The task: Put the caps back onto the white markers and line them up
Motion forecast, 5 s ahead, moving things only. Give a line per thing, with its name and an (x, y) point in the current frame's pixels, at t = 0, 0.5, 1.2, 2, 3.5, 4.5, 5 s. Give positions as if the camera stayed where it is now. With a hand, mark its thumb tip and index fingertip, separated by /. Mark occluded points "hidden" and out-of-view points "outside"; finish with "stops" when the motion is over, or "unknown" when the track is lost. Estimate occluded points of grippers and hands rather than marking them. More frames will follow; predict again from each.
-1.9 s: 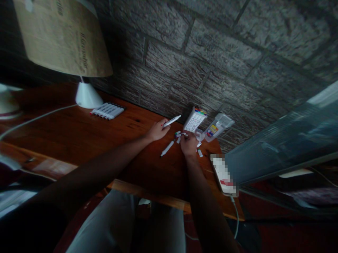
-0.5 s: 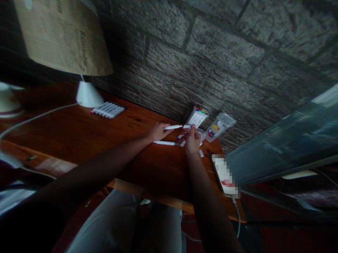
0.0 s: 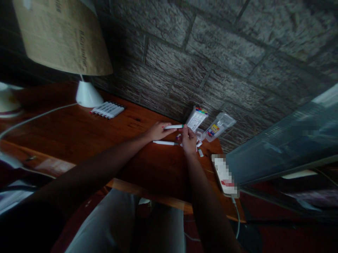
white marker with green ends: (172, 127) (162, 110) (174, 123) (176, 129) (185, 134) (188, 142) (187, 141)
white cap with green end: (181, 126) (165, 105) (179, 120) hidden hidden hidden hidden
uncapped white marker: (165, 143) (166, 139) (178, 140) stops
left hand: (176, 129)/(172, 131) (163, 107)/(164, 118) (177, 122)/(174, 130) (176, 132)/(173, 135) (179, 131)/(174, 140) (177, 127)/(173, 138) (178, 129)/(172, 139)
right hand: (185, 124)/(179, 128) (167, 141)/(165, 140) (182, 125)/(180, 123) (179, 125)/(178, 133) (193, 125)/(194, 126) (206, 125)/(197, 136) (202, 122)/(193, 135)

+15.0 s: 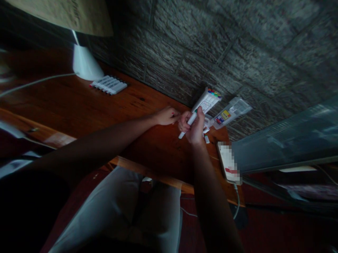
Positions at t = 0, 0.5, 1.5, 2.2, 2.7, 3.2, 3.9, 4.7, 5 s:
white marker with green ends: (189, 124) (188, 125) (189, 125) (190, 126) (189, 125) (188, 125) (190, 125) (191, 120) (193, 118)
left hand: (178, 119)/(174, 124) (177, 119)/(174, 124) (179, 118)/(174, 124) (179, 119)/(174, 124) (179, 119)/(175, 124) (179, 119)/(174, 124) (179, 119)/(173, 125) (186, 119)/(181, 125) (185, 123)/(180, 126)
right hand: (200, 105)/(183, 122) (202, 106)/(183, 122) (205, 104)/(185, 119) (205, 104)/(186, 119) (202, 104)/(184, 119) (206, 105)/(184, 120) (204, 102)/(190, 119) (203, 105)/(189, 116) (198, 106)/(189, 114)

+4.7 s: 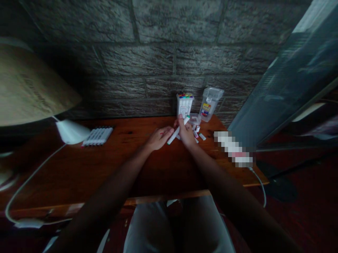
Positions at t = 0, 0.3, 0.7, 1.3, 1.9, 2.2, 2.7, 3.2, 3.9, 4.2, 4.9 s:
white marker with green ends: (178, 131) (180, 127) (165, 123) (161, 123) (168, 123) (168, 124) (174, 121) (170, 126) (176, 123) stops
left hand: (174, 131)/(174, 138) (176, 135)/(174, 139) (158, 122)/(158, 118) (161, 117)/(162, 121) (170, 126)/(172, 129) (170, 127)/(173, 128) (168, 129)/(171, 119) (168, 131)/(172, 129) (170, 131)/(168, 133) (171, 130)/(173, 129) (171, 131)/(171, 130)
right hand: (180, 115)/(175, 127) (177, 117)/(175, 126) (174, 122)/(176, 122) (165, 131)/(165, 129) (165, 133)/(164, 130) (165, 133)/(164, 129) (170, 126)/(169, 121) (167, 127)/(167, 124) (171, 123)/(171, 123) (173, 122)/(175, 119) (173, 123)/(175, 120)

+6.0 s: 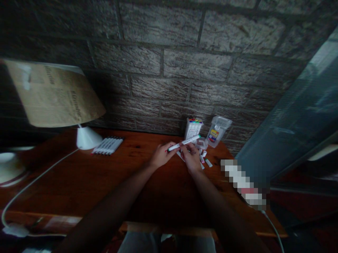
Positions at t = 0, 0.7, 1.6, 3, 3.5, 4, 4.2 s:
white marker with green ends: (184, 143) (217, 113) (200, 116) hidden hidden hidden hidden
left hand: (178, 149)/(178, 148) (178, 147)/(179, 151) (178, 146)/(178, 151) (174, 146)/(175, 147) (156, 143)/(149, 139) (144, 140)/(134, 138) (147, 141)/(138, 139)
right hand: (180, 142)/(180, 145) (216, 111)/(217, 115) (199, 117)/(199, 116) (177, 147)/(183, 157) stops

